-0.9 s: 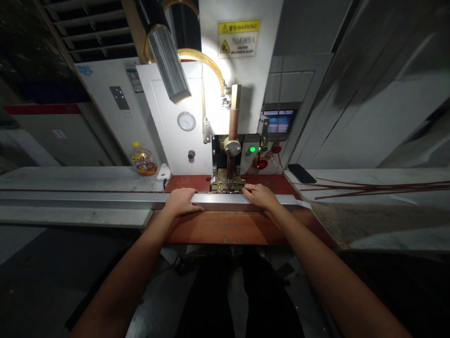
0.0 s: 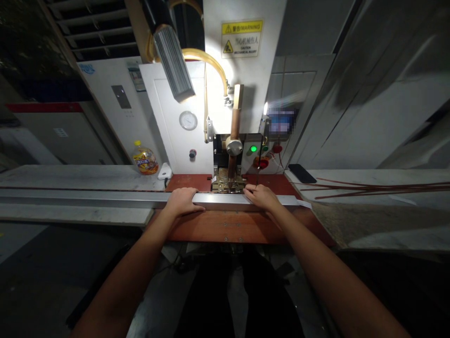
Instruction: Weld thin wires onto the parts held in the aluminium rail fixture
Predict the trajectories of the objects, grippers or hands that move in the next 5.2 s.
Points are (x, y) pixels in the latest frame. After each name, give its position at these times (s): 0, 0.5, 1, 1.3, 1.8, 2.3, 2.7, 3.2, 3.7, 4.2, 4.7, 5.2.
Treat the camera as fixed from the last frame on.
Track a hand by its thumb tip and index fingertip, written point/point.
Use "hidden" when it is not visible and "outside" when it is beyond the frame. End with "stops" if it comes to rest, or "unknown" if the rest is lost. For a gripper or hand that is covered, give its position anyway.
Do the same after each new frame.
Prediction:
right hand: (245, 190)/(244, 193) (245, 192)/(246, 194) (245, 193)/(246, 194) (245, 193)/(246, 194) (245, 193)/(246, 194) (248, 192)/(248, 194) (249, 192)/(249, 195) (250, 192)/(250, 195) (252, 192)/(253, 195) (254, 192)/(254, 195) stops

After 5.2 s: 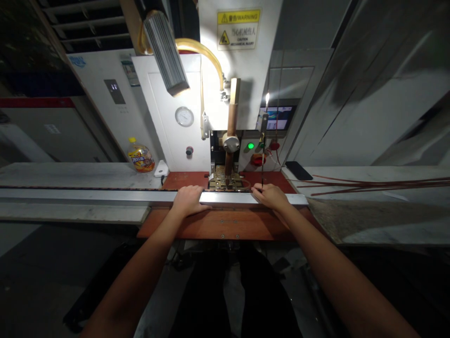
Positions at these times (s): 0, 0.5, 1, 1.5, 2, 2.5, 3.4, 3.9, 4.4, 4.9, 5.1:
thin copper wire: (264, 140) (264, 139) (265, 138) (266, 137) (268, 134) (271, 128) (271, 127) (265, 132) stops
left hand: (210, 208)/(202, 195) (211, 208)/(203, 195) (211, 207)/(202, 194) (212, 206)/(203, 193) (212, 206)/(202, 193) (212, 206)/(203, 193) (212, 206)/(203, 193) (212, 206)/(203, 194) (210, 207)/(204, 187) (203, 206)/(195, 189) (204, 206)/(195, 192)
right hand: (253, 190)/(253, 192) (253, 188)/(253, 192) (253, 187)/(253, 191) (253, 186)/(253, 189) (253, 184)/(252, 190) (248, 181)/(250, 189) (243, 182)/(247, 190) (241, 184)/(242, 190) stops

